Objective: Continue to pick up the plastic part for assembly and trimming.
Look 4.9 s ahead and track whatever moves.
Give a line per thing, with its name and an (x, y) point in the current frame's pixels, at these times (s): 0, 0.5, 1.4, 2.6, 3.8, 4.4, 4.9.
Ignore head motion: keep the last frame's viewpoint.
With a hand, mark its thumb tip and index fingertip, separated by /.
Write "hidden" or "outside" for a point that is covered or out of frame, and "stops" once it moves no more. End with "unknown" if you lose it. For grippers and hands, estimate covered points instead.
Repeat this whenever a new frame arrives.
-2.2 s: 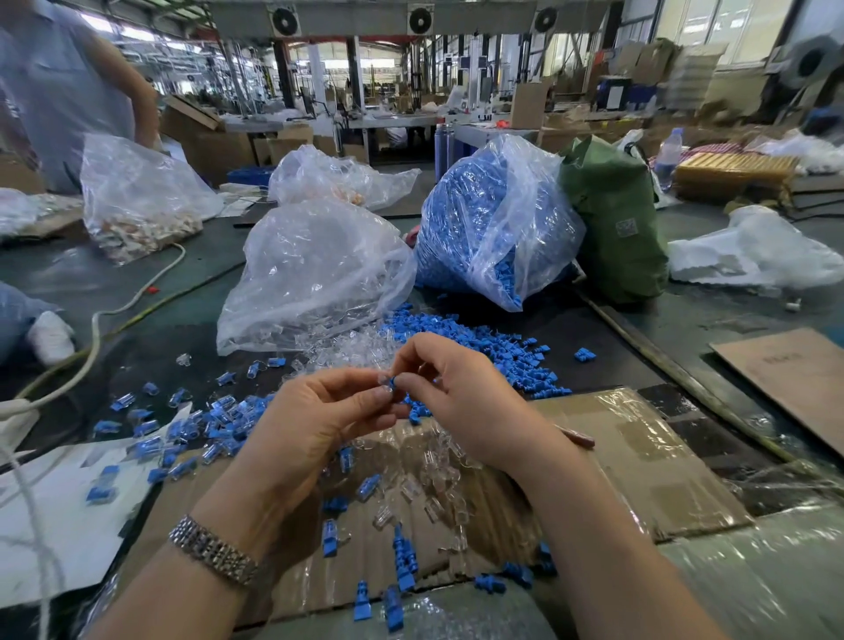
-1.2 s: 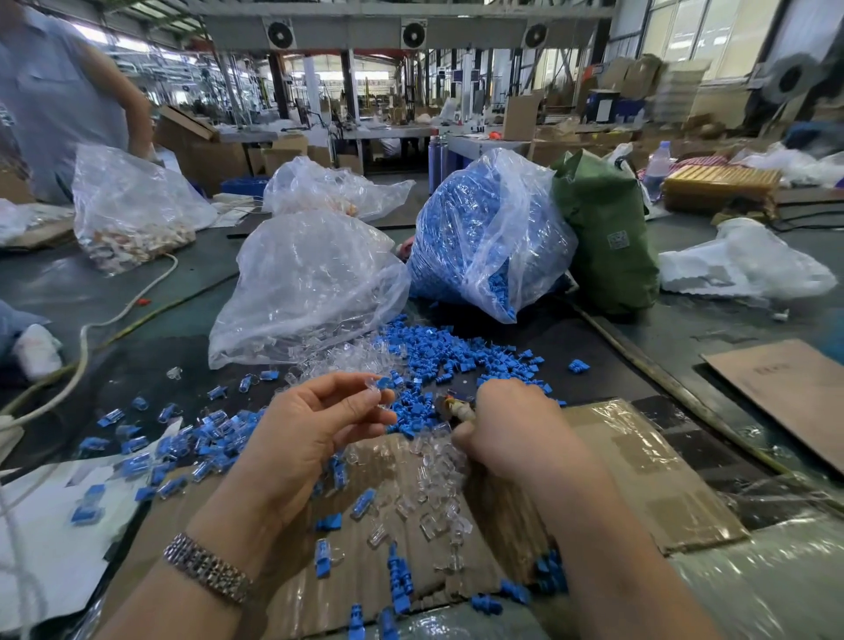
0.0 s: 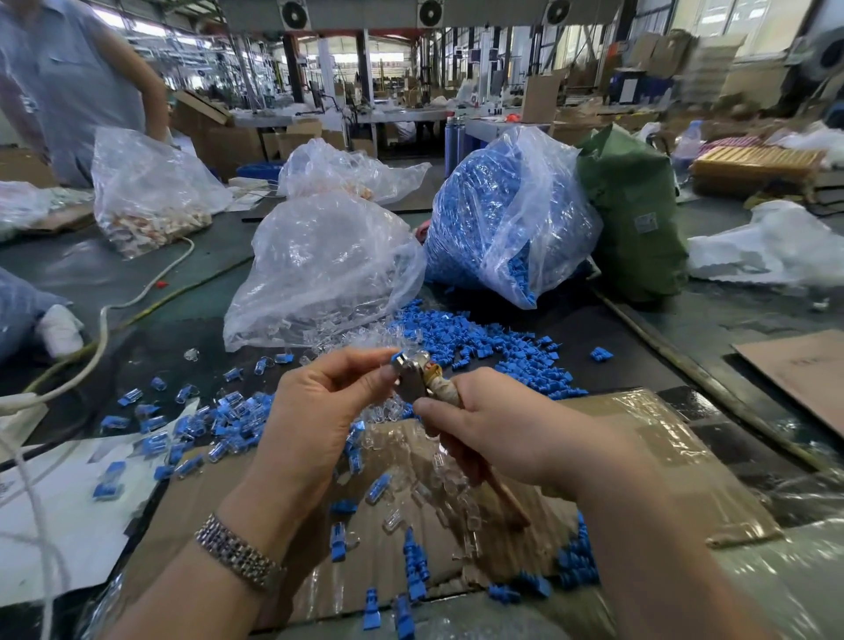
cutting pliers with red taped handles: (443, 391) (490, 383) (572, 432) (572, 432) (482, 411) (436, 395) (428, 392)
small blue and clear plastic part: hidden hidden hidden (397, 393) (394, 374) (383, 351) (392, 361)
left hand: (393, 375)/(399, 353) (353, 393)/(362, 403) (406, 407)/(407, 398) (394, 400)/(411, 395) (393, 386)/(405, 371) (377, 368)/(386, 347) (388, 377)/(395, 357)
right hand: (414, 400)/(445, 438) (475, 399)/(500, 409) (435, 396)/(425, 402) (403, 386)/(394, 387) (481, 436)/(517, 427) (435, 424)/(445, 446) (405, 404)/(442, 441)

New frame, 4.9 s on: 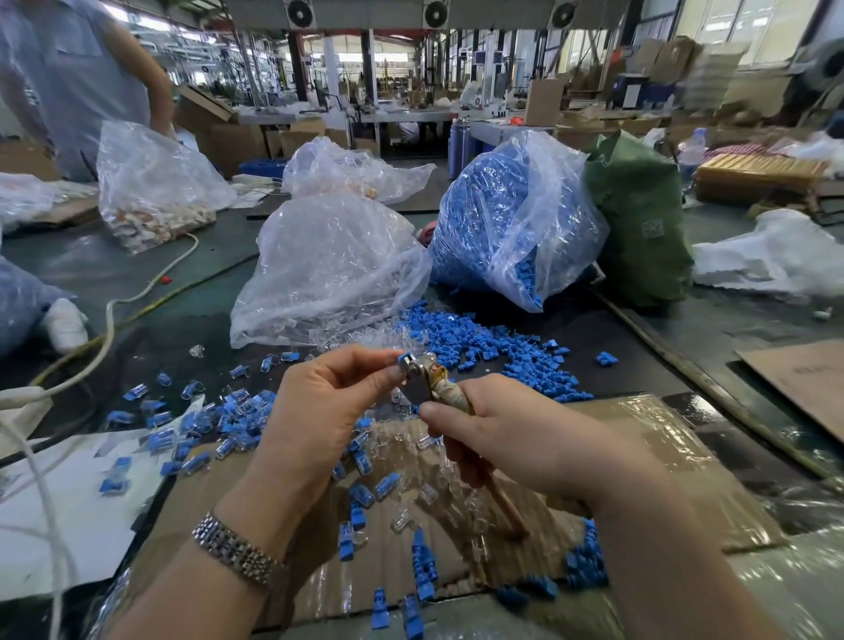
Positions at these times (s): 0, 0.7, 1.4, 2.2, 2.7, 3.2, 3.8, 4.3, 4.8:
cutting pliers with red taped handles: (450, 395) (489, 398) (571, 434) (571, 434) (571, 434) (571, 434) (571, 434) (571, 434) (493, 409)
left hand: (400, 378)/(407, 358) (296, 378)/(298, 393) (416, 412)/(422, 404) (402, 395)/(411, 376) (393, 401)/(390, 388) (394, 396)/(406, 381) (402, 399)/(413, 384) (405, 402)/(416, 387) (398, 392)/(408, 371)
right hand: (416, 405)/(453, 443) (475, 410)/(473, 369) (452, 395)/(445, 390) (433, 400)/(421, 396) (440, 394)/(427, 395) (431, 369)/(429, 374) (420, 375)/(414, 372) (419, 383)/(416, 376) (477, 414)/(510, 390)

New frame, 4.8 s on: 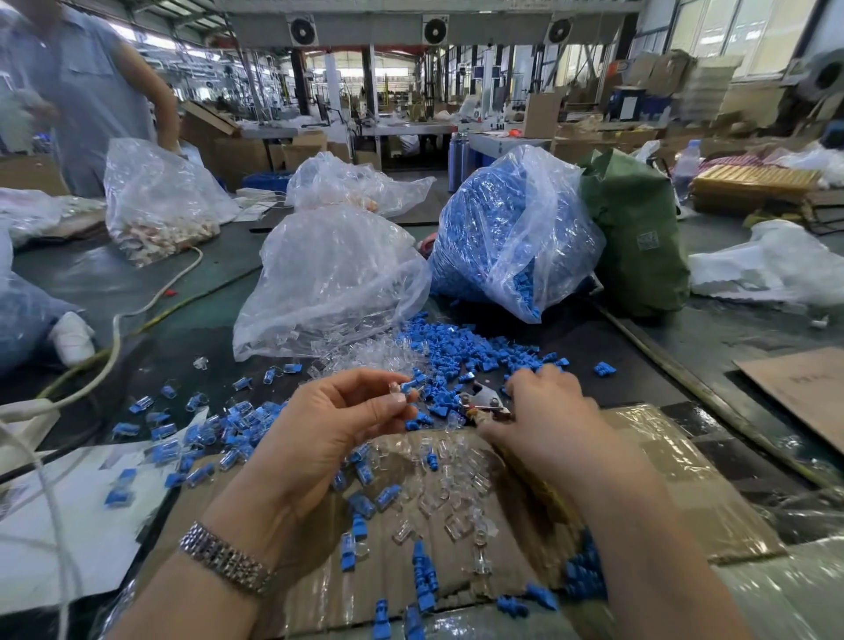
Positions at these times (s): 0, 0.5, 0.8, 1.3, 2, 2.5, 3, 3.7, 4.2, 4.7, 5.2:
cutting pliers with red taped handles: (491, 420) (486, 400) (454, 399) (441, 407) (487, 407) (553, 437) (553, 437) (553, 437) (553, 437) (553, 437) (485, 410)
small blue and clear plastic part: (401, 388) (394, 377) (383, 360) (393, 371) hidden hidden hidden hidden hidden hidden hidden
small blue and clear plastic part: hidden hidden hidden hidden hidden hidden hidden (398, 388) (413, 390) (415, 387) (399, 378)
left hand: (397, 404)/(407, 383) (386, 395)/(396, 377) (374, 379)/(384, 359) (388, 385)/(397, 367) (308, 392)/(309, 402) (406, 419)/(409, 394) (405, 418)/(407, 405) (395, 396)/(410, 379) (406, 401)/(414, 384) (406, 402)/(416, 386) (390, 394)/(398, 379)
right hand: (476, 424)/(508, 400) (498, 426)/(510, 433) (460, 436)/(460, 455) (419, 422)/(438, 445) (472, 422)/(501, 408) (412, 410)/(412, 397) (431, 409)/(421, 410) (438, 367)/(433, 358) (430, 386)/(415, 382) (438, 381)/(433, 354) (482, 436)/(511, 439)

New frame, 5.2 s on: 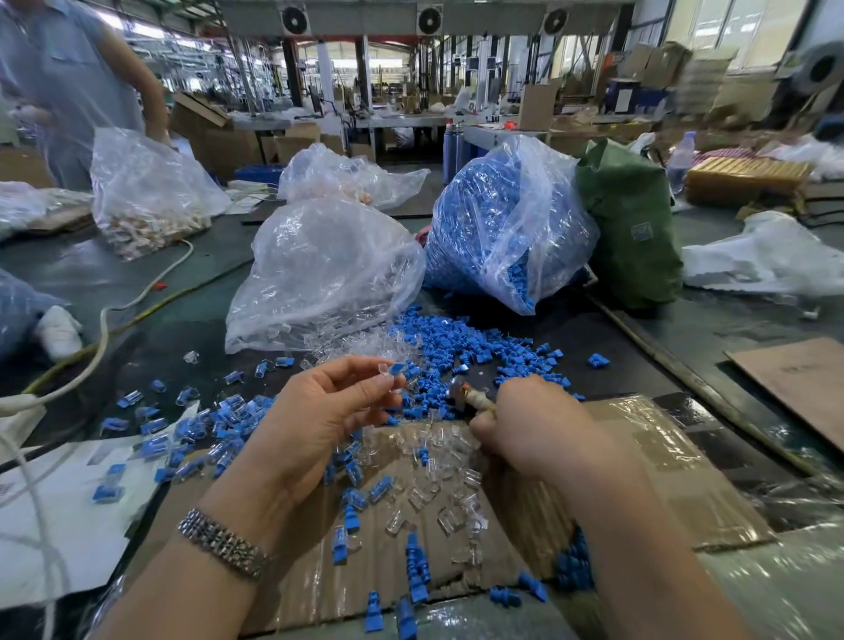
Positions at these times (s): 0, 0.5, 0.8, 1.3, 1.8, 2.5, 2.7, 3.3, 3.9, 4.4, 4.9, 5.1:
cutting pliers with red taped handles: (480, 401) (448, 391) (443, 396) (438, 394) (488, 398) (568, 437) stops
small blue and clear plastic part: (393, 369) (381, 351) (385, 356) (390, 360) hidden hidden hidden hidden hidden hidden hidden hidden
left hand: (384, 385)/(392, 370) (373, 369)/(382, 347) (381, 370)/(389, 348) (386, 372)/(395, 352) (300, 385)/(303, 395) (387, 406)/(386, 407) (397, 408)/(396, 403) (384, 395)/(391, 373) (391, 394)/(396, 373) (397, 398)/(408, 377) (401, 395)/(401, 374) (398, 398)/(401, 376)
right hand: (477, 427)/(507, 430) (432, 412)/(458, 447) (420, 415)/(443, 452) (410, 405)/(441, 433) (474, 413)/(503, 404) (450, 402)/(442, 394) (451, 397)/(449, 403) (431, 367)/(431, 358) (416, 366)/(414, 363) (413, 373)/(408, 370) (409, 379)/(407, 381) (404, 379)/(408, 374)

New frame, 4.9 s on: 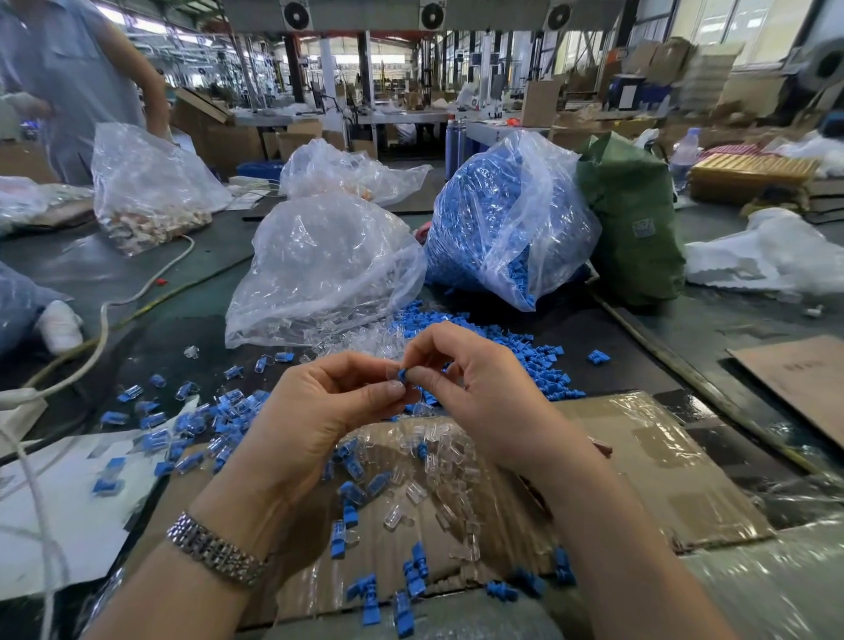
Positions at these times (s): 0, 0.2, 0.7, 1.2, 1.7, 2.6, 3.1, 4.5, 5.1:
cutting pliers with red taped handles: (596, 446) (596, 446) (482, 401) (441, 390) (442, 390) (477, 406) (532, 485) stops
small blue and clear plastic part: (401, 376) (400, 375) (389, 362) (387, 351) (391, 356) hidden hidden hidden hidden
left hand: (402, 391)/(402, 370) (399, 393)/(402, 372) (383, 383)/(390, 364) (379, 372)/(386, 349) (388, 371)/(395, 350) (388, 399)/(399, 383) (402, 407)/(403, 407) (403, 398)/(413, 385) (403, 399)/(411, 378)
right hand: (410, 374)/(408, 376) (405, 375)/(409, 369) (481, 424)/(509, 427) (416, 411)/(443, 441) (409, 391)/(441, 433) (456, 413)/(492, 385) (410, 432)/(420, 417) (414, 374)/(415, 378) (409, 380)/(409, 384)

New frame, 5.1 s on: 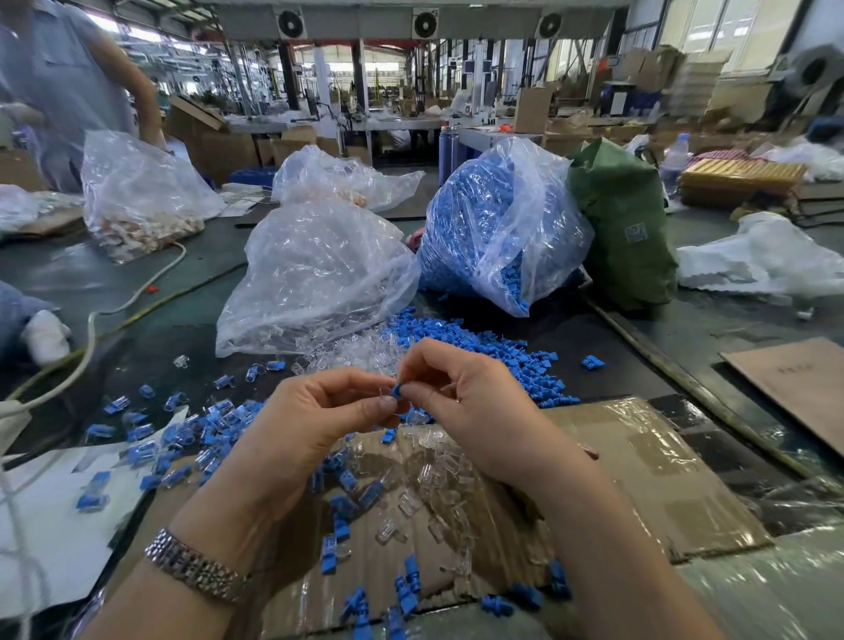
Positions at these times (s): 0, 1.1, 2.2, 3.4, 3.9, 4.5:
cutting pliers with red taped handles: (525, 496) (480, 386) (445, 395) (512, 464) stops
small blue and clear plastic part: (394, 392) (379, 363) (364, 354) hidden hidden hidden
left hand: (394, 410)/(402, 388) (371, 385)/(380, 365) (366, 371)/(366, 353) (384, 409)/(391, 407) (431, 436)/(444, 419) (397, 404)/(408, 374)
right hand: (400, 390)/(399, 394) (482, 408)/(493, 425) (418, 413)/(450, 438) (393, 416)/(392, 421) (436, 392)/(431, 382) (410, 383)/(409, 376)

